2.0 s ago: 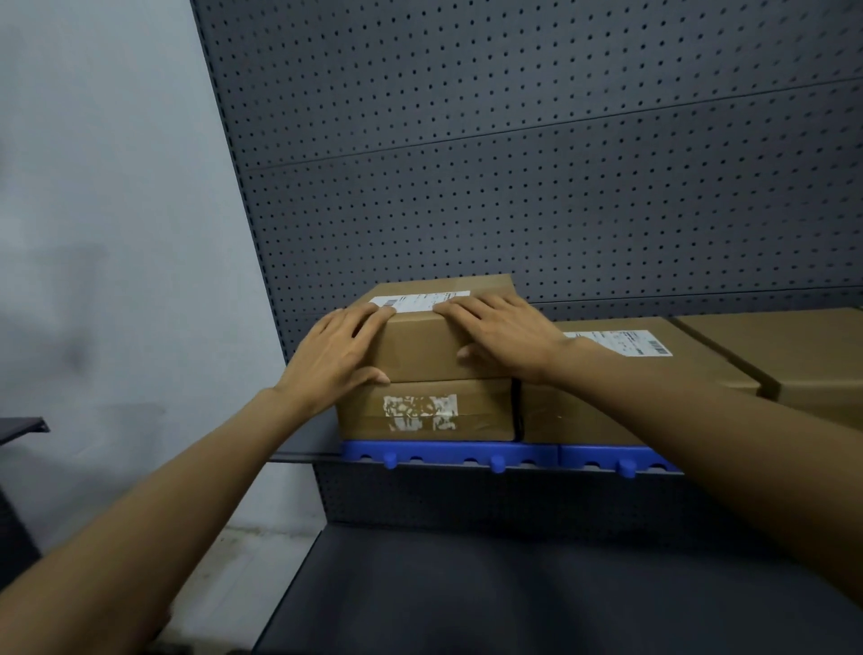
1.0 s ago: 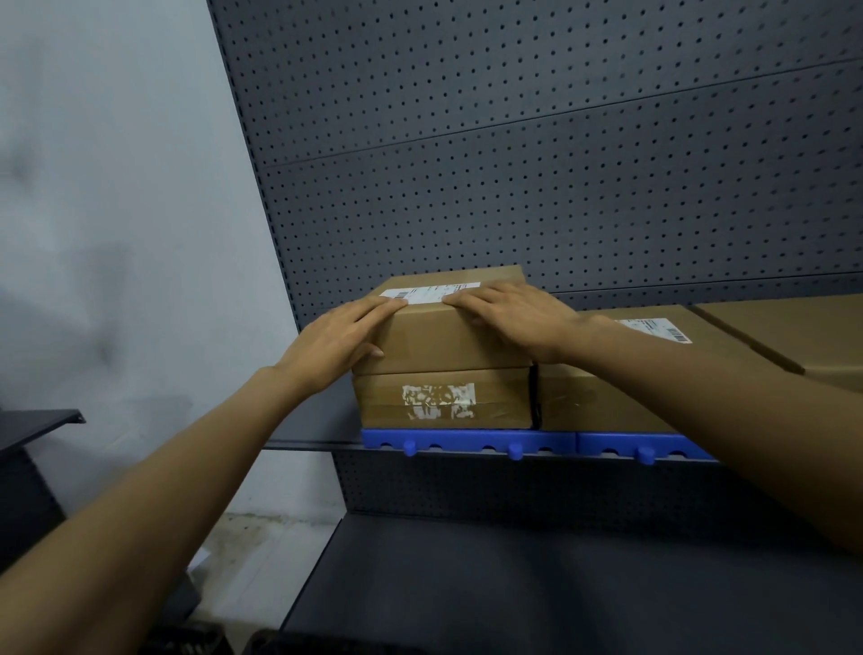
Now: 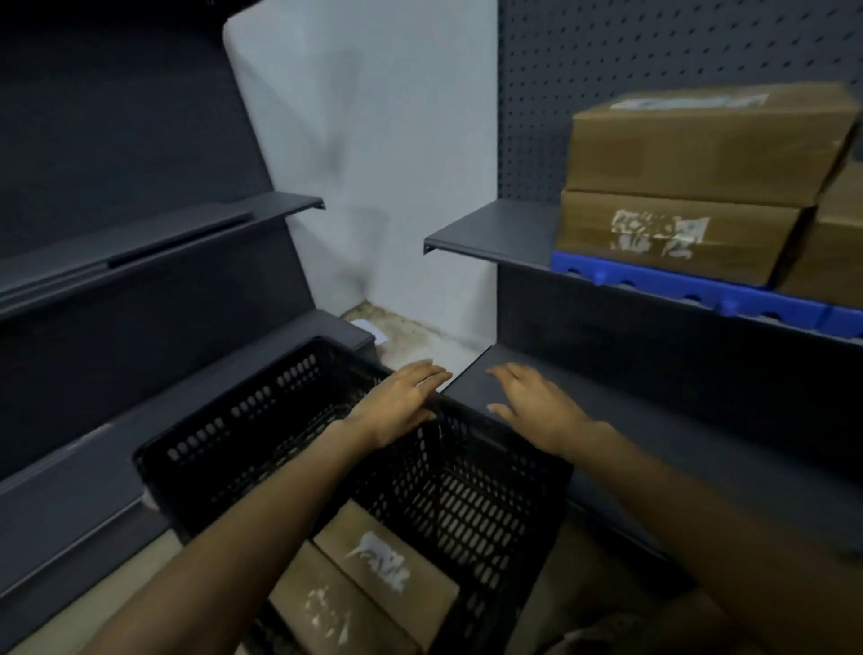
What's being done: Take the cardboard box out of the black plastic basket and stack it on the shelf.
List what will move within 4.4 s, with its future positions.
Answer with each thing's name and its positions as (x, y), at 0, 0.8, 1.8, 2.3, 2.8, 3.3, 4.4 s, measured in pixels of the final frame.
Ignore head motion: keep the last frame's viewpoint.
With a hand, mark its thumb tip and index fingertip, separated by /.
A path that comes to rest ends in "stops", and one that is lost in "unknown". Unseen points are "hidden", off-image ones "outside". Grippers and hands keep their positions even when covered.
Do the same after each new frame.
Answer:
cardboard box with large torn white label: (387, 567) (375, 571) (431, 513) (444, 413) (397, 207) outside outside
left hand: (434, 411)/(447, 369) (369, 587)/(387, 520) (398, 538)/(417, 461) (397, 457)/(409, 371) (341, 289)/(344, 165) (465, 48)/outside outside
right hand: (487, 400)/(488, 361) (410, 618)/(433, 547) (471, 562)/(472, 477) (519, 463)/(498, 377) (510, 278)/(479, 172) (709, 63)/outside outside

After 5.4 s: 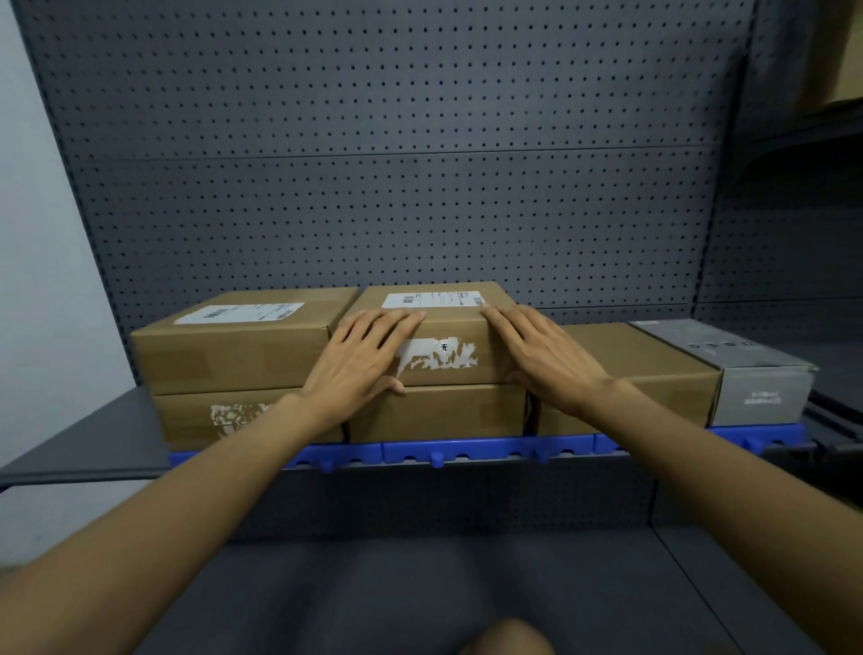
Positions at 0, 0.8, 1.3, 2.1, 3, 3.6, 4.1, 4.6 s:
taped cardboard box with small label scraps: outside outside outside outside outside outside outside (105, 189)
left hand: (404, 392)/(413, 310) (187, 569)/(213, 492) outside outside outside outside outside (111, 262)/(57, 106)
right hand: (517, 368)/(491, 304) (290, 532)/(267, 472) outside outside outside outside outside (277, 252)/(206, 134)

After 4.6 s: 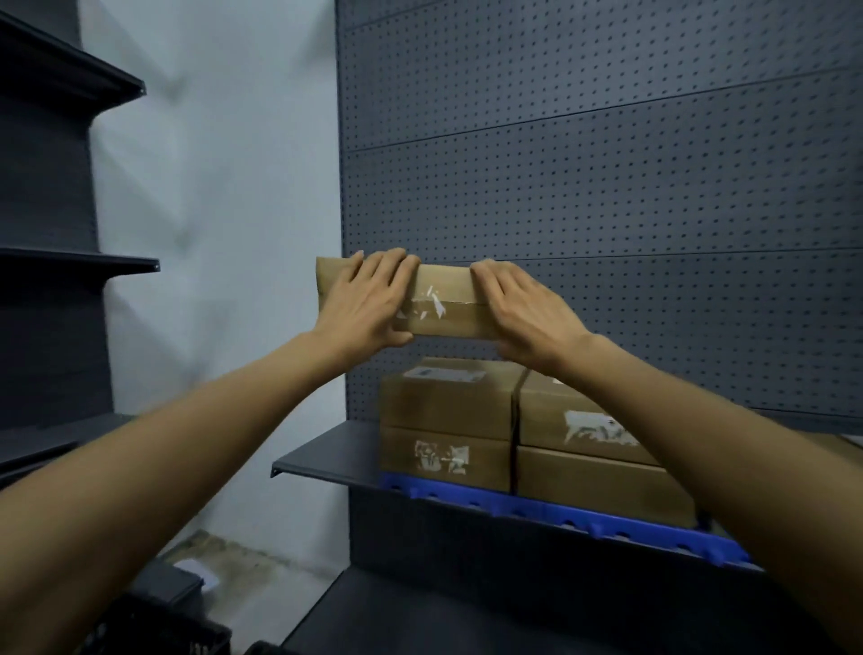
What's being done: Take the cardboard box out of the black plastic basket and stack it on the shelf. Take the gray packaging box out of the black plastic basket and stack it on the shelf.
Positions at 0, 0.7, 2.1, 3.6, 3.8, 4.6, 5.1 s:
taped cardboard box with small label scraps: (429, 298) (740, 324) (784, 430) (768, 423) stops
left hand: (413, 336)/(412, 257) (720, 363)/(738, 274) (804, 480)/(829, 399) outside outside unknown
right hand: (505, 336)/(479, 268) outside/(847, 297) outside outside outside unknown

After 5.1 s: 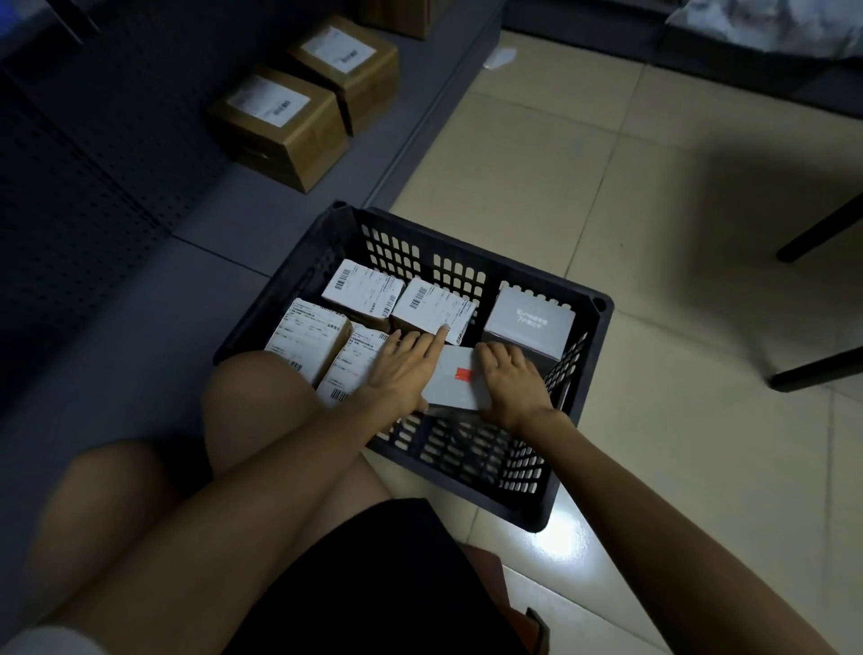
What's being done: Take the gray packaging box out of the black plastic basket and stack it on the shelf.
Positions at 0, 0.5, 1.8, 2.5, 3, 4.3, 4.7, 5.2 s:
gray packaging box with red sticker: (456, 380) (449, 356) hidden hidden outside outside stops
left hand: (429, 404)/(441, 319) (415, 372)/(428, 283) unknown
right hand: (475, 404)/(481, 337) (474, 386)/(477, 310) unknown

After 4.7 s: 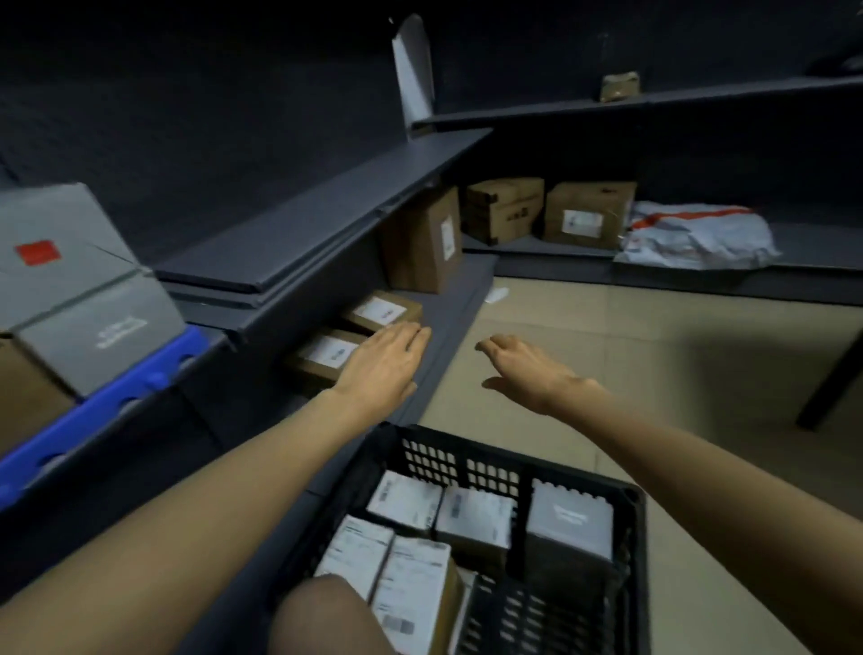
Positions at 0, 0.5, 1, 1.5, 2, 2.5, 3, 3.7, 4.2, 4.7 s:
gray packaging box with white lettering: (569, 529) (569, 529) (575, 520) (552, 550) (533, 554) (494, 488) (368, 347) (137, 111) outside outside
left hand: (417, 376)/(427, 316) (536, 494)/(549, 441) (556, 543)/(568, 479) (529, 574)/(540, 503) (517, 584)/(519, 498) (475, 519)/(471, 428) (352, 394)/(327, 287) (102, 198)/outside outside outside
right hand: (484, 380)/(480, 345) (585, 514)/(581, 479) (586, 556)/(589, 489) (568, 577)/(563, 511) (555, 579)/(545, 503) (507, 520)/(503, 438) (403, 383)/(370, 281) (178, 157)/outside (49, 149)/outside (45, 177)/outside

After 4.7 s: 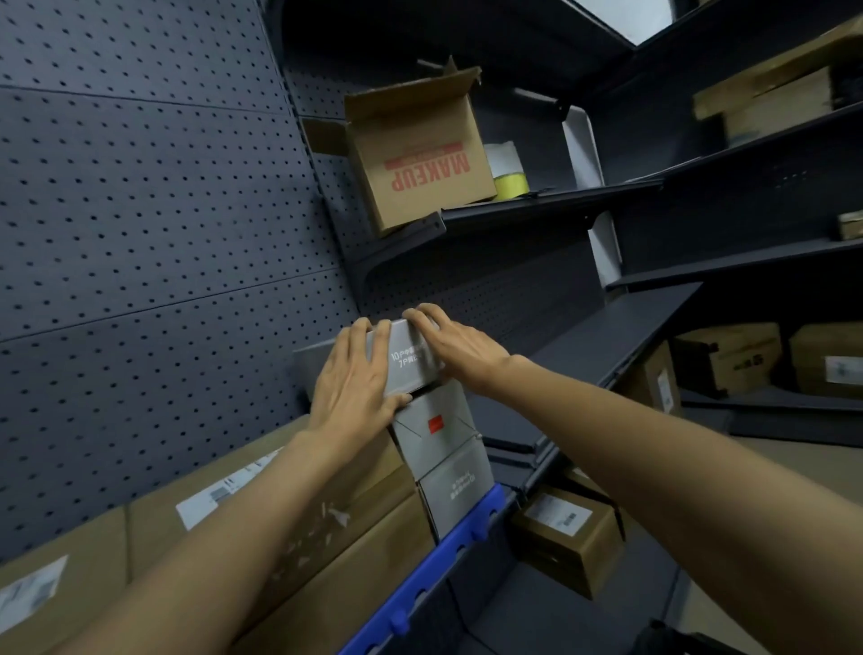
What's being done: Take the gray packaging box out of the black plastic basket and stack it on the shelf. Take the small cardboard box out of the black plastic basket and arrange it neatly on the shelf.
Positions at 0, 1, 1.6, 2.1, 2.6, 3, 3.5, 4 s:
gray packaging box with white lettering: (402, 357) (400, 360) (383, 365) stops
left hand: (414, 391)/(385, 318) (408, 405)/(385, 327) (580, 521)/(583, 460) outside outside outside outside outside/(657, 617)
right hand: (446, 375)/(413, 313) (504, 377)/(455, 340) (654, 519)/(637, 483) outside outside outside outside outside/(759, 625)

